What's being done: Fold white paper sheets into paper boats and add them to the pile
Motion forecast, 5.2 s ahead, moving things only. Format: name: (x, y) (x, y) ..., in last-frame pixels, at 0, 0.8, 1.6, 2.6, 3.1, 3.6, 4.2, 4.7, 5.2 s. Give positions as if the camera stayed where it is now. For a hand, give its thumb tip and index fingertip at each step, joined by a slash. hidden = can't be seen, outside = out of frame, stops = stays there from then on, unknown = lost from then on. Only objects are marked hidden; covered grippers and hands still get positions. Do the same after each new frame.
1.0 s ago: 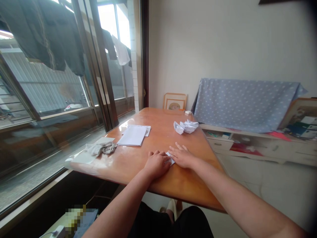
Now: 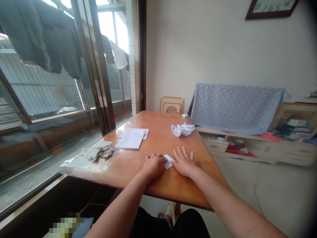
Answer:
folded white paper: (168, 161) (167, 160) (168, 162) (166, 161) (167, 161) (168, 155) (170, 144) (169, 155) (170, 156)
right hand: (172, 160)/(174, 151) (164, 171)/(165, 161) (164, 173)/(164, 159) (173, 151)/(175, 155) (173, 153)/(172, 156) (173, 144)/(172, 152) (174, 144)/(170, 144) (174, 156)/(172, 157) (175, 157)/(175, 159)

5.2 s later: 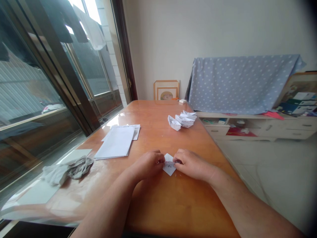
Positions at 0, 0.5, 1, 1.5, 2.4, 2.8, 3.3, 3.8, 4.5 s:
left hand: (163, 164)/(163, 167) (162, 162)/(163, 164) (162, 162)/(162, 164) (161, 161)/(163, 157) (162, 159)/(168, 158) (160, 160)/(162, 156) (160, 162)/(158, 165) (160, 161)/(157, 164) (160, 161)/(159, 161)
right hand: (176, 164)/(176, 167) (181, 164)/(179, 164) (178, 162)/(178, 164) (180, 163)/(181, 164) (177, 162)/(181, 163) (179, 162)/(180, 163) (178, 161)/(181, 164) (179, 159)/(182, 163) (178, 158)/(181, 162)

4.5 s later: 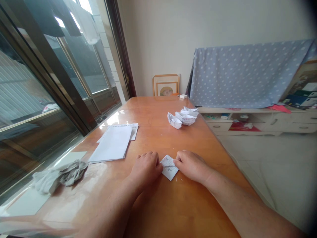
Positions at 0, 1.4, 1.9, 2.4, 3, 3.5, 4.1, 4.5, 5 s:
left hand: (158, 164)/(158, 165) (165, 168)/(175, 167) (160, 168)/(174, 166) (163, 166)/(173, 165) (160, 168)/(173, 166) (157, 171)/(168, 167) (155, 169)/(162, 159) (155, 168)/(162, 157) (160, 163)/(164, 156)
right hand: (178, 160)/(182, 165) (177, 162)/(184, 162) (180, 160)/(181, 161) (174, 164)/(175, 165) (168, 167)/(175, 166) (160, 170)/(175, 169) (159, 168)/(172, 167) (156, 168)/(169, 167) (166, 158)/(175, 163)

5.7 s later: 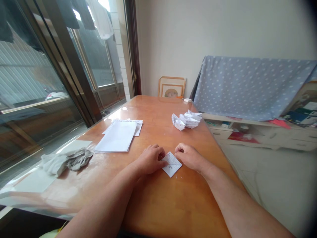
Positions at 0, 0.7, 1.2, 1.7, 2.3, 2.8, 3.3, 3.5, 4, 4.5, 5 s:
folded white paper: (171, 164) (171, 149) (167, 144) (169, 146) (170, 159) (168, 162) stops
left hand: (165, 163)/(163, 160) (166, 151)/(162, 146) (164, 146)/(164, 147) (165, 149)/(163, 144) (158, 159)/(163, 160) (159, 166)/(161, 167) (163, 162)/(158, 167) (163, 162)/(158, 167) (162, 162)/(158, 166) stops
right hand: (177, 154)/(177, 155) (174, 145)/(173, 149) (172, 147)/(171, 144) (172, 149)/(172, 150) (178, 160)/(176, 161) (178, 168)/(178, 170) (174, 162)/(182, 166) stops

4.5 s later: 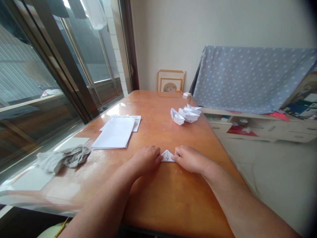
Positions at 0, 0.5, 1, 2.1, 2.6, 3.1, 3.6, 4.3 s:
left hand: (161, 156)/(157, 160) (161, 156)/(157, 159) (161, 158)/(164, 161) (167, 158)/(163, 158) (167, 158)/(163, 158) (161, 157)/(164, 159) (158, 159)/(164, 159) (158, 162)/(162, 159)
right hand: (173, 157)/(180, 161) (174, 157)/(180, 161) (174, 156)/(178, 160) (170, 159)/(183, 159) (182, 160)/(188, 157) (171, 157)/(169, 158) (165, 159)/(168, 158) (163, 160)/(169, 159)

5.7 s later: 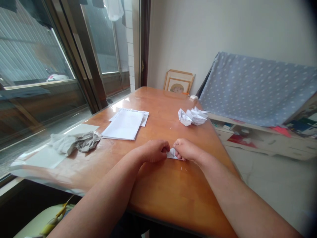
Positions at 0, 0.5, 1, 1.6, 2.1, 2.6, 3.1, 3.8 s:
folded white paper: (172, 154) (173, 154) (174, 153) (175, 145) (179, 142) (187, 142) (197, 135) (193, 135)
left hand: (163, 156)/(168, 153) (168, 155)/(168, 152) (167, 156)/(168, 152) (173, 146)/(172, 143) (182, 144)/(175, 154) (189, 137)/(184, 152) unknown
right hand: (174, 151)/(176, 154) (178, 155)/(182, 155) (181, 153)/(181, 151) (180, 146)/(178, 145) (183, 143)/(181, 150) (191, 137)/(187, 144) (198, 137)/(194, 138) (203, 132)/(193, 140)

